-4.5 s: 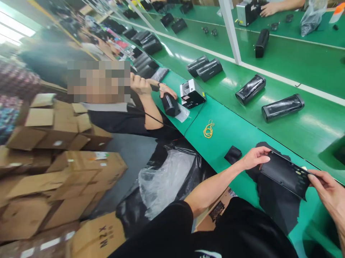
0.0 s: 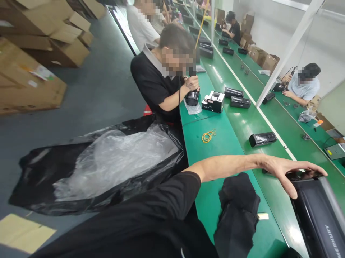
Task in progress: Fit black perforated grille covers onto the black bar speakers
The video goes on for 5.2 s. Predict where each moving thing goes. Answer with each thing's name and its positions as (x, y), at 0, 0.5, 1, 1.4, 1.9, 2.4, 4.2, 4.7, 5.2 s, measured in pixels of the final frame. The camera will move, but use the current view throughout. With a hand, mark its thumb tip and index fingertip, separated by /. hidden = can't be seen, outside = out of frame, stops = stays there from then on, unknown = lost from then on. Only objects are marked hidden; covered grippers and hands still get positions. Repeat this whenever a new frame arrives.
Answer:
black bar speaker: (307, 211) (317, 223) (305, 219) (298, 216) (301, 230) (291, 221) hidden hidden hidden
left hand: (297, 201)/(330, 182) (300, 190)/(309, 167) (288, 205)/(290, 183) (299, 244)/(310, 195) (283, 216)/(289, 181) (273, 196)/(278, 178) unknown

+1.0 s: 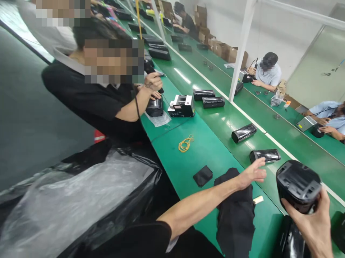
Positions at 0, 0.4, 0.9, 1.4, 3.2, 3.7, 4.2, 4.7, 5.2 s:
black bar speaker: (287, 188) (281, 189) (287, 198) (279, 194) hidden hidden hidden hidden hidden
black perforated grille cover: hidden hidden hidden hidden hidden hidden outside outside (288, 252)
left hand: (272, 183)/(273, 163) (284, 211)/(287, 167) (268, 194)/(270, 162) (260, 180)/(262, 163) unknown

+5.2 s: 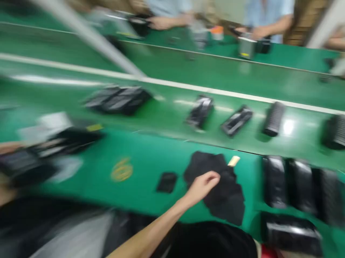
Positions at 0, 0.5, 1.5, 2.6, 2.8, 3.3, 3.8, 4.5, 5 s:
black perforated grille cover: (273, 181) (197, 163) (182, 163) (181, 177) (190, 177) (212, 185) (220, 185) (223, 187) (223, 185)
stack of black grille covers: (276, 185) (193, 168) (173, 170) (158, 175) stops
left hand: (224, 180)/(222, 181) (163, 159)/(178, 155) (154, 171)/(158, 160) (155, 177)/(157, 175) (160, 189)/(163, 176) (181, 183)/(187, 179) (187, 180)/(193, 177) (188, 184)/(197, 175) (187, 187)/(197, 175)

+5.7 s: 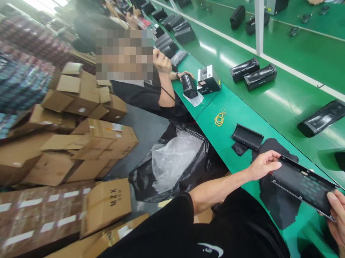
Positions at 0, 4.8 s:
black perforated grille cover: (303, 186) outside
left hand: (285, 166)/(281, 161) outside

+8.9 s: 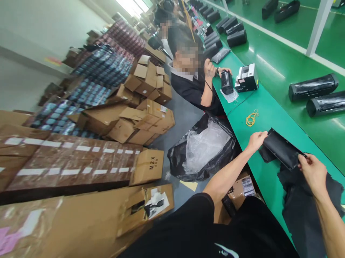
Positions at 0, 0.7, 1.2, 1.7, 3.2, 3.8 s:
black perforated grille cover: (282, 149) outside outside outside outside outside
left hand: (268, 132)/(268, 139) (334, 182)/(317, 171) outside/(323, 176) outside/(328, 180) (341, 194)/(327, 186) outside
right hand: (300, 155)/(302, 158) outside outside outside outside outside

